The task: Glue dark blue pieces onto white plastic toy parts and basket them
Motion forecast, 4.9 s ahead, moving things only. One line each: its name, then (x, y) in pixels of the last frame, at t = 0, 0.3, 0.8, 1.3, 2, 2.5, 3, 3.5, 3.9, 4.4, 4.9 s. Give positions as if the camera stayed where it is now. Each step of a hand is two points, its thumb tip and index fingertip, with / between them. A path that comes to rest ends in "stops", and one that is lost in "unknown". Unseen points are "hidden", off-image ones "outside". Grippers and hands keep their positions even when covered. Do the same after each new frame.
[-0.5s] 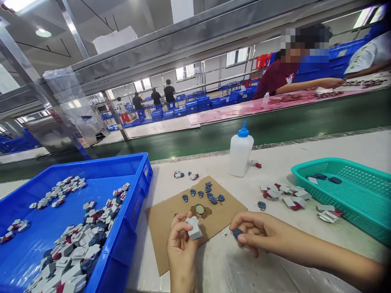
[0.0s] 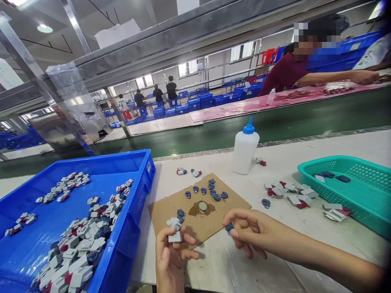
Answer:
white and red plastic toy part: (174, 230) (174, 225) (164, 226) (167, 229) (182, 235) (185, 237) (185, 234) (186, 239) (188, 242) (192, 244) (193, 249)
dark blue plastic piece: (230, 227) (223, 218) (201, 201) (199, 202) (193, 227) (193, 231) (191, 227) (187, 230) (190, 234) (196, 235) (201, 249)
left hand: (170, 240)/(172, 230) (175, 229)/(165, 224) (162, 230)/(159, 223) (174, 232)/(168, 224) (191, 237)/(185, 235) (194, 239)/(187, 237) (191, 236)/(178, 218) (187, 237)/(179, 233) (185, 235)/(182, 235) (192, 239)/(186, 238) (194, 245)/(188, 243)
right hand: (227, 228)/(225, 228) (219, 216)/(221, 216) (207, 201)/(203, 202) (203, 203)/(202, 205) (194, 230)/(194, 226) (196, 235)/(195, 232) (191, 234)/(191, 230) (182, 261)/(181, 222) (181, 271)/(187, 231) (186, 274)/(182, 225) (190, 286)/(191, 241)

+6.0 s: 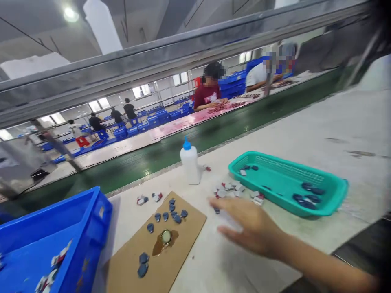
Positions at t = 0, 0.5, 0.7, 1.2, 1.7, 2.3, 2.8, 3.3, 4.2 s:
white and red plastic toy part: hidden (224, 198) (224, 198) (217, 200) (187, 231) (140, 274) (142, 276) (143, 277) (149, 285)
dark blue plastic piece: hidden hidden hidden (279, 181) (255, 167) (193, 203) (158, 237) (156, 236) (134, 266)
right hand: (222, 226)/(210, 201) (295, 200)/(283, 203) (284, 190)/(281, 195) (278, 183)/(276, 183) (256, 164)/(255, 169) (191, 206)/(187, 200) (160, 237)/(160, 236) (157, 237)/(161, 239) (131, 264)/(135, 261)

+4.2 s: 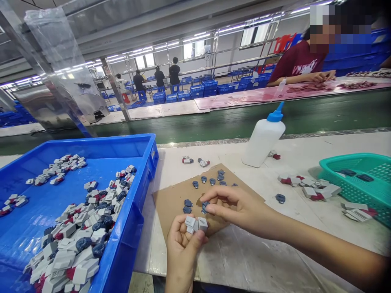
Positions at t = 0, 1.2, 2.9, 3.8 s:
white and red plastic toy part: (196, 225) (196, 228) (198, 244) (191, 235)
dark blue plastic piece: (205, 207) (199, 217) (214, 234) hidden
right hand: (205, 203)/(202, 203) (196, 249)/(187, 209) (214, 272)/(211, 235) (203, 218)/(204, 223)

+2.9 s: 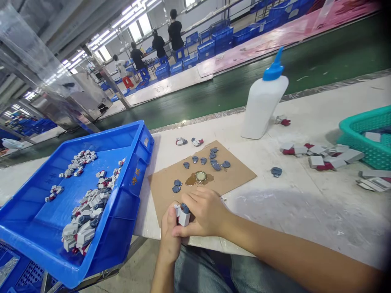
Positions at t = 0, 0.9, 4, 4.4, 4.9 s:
white and red plastic toy part: hidden hidden (327, 149) (292, 163) (183, 187)
dark blue plastic piece: hidden hidden hidden outside (278, 171)
right hand: (173, 237)/(187, 209) (178, 196)/(182, 199) unknown

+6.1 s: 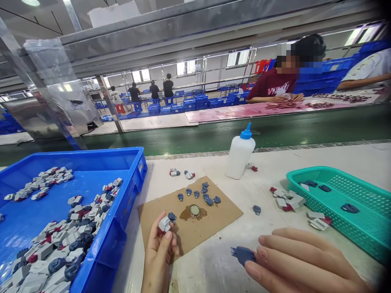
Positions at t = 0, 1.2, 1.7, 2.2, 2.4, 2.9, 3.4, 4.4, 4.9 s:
white and red plastic toy part: (164, 225) (165, 222) (154, 219) (153, 239) (156, 239) (159, 244) (174, 231) (182, 231) (181, 232)
dark blue plastic piece: hidden (191, 209) (191, 209) (194, 206) (193, 205) (193, 207) (194, 210) (188, 219) (186, 221)
left hand: (170, 226)/(161, 211) (152, 226)/(164, 218) (156, 224)/(149, 219) (149, 239)/(146, 235) (156, 242)/(150, 233) (163, 237)/(153, 246) (176, 233)/(169, 224) (189, 229)/(191, 227) (189, 228)/(192, 227)

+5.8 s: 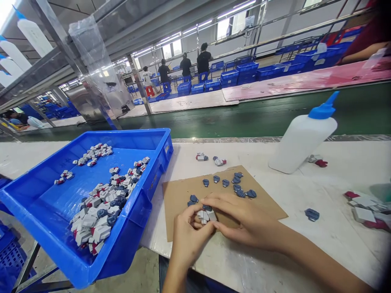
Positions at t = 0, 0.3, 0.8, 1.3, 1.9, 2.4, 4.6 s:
white and red plastic toy part: (206, 216) (206, 215) (215, 222) (213, 223) (213, 226) (209, 220) hidden
dark blue plastic piece: (207, 208) (207, 204) (219, 213) (217, 215) (217, 219) (210, 210) hidden
left hand: (215, 220)/(209, 208) (214, 221)/(209, 213) (223, 230)/(217, 211) (217, 226)/(214, 211) (219, 227)/(217, 217) (209, 222)/(209, 211) outside/(382, 207)
right hand: (218, 222)/(201, 203) (214, 227)/(204, 197) (214, 226)/(206, 195) (214, 227)/(209, 210) (213, 228)/(218, 222) (209, 227)/(209, 203) outside

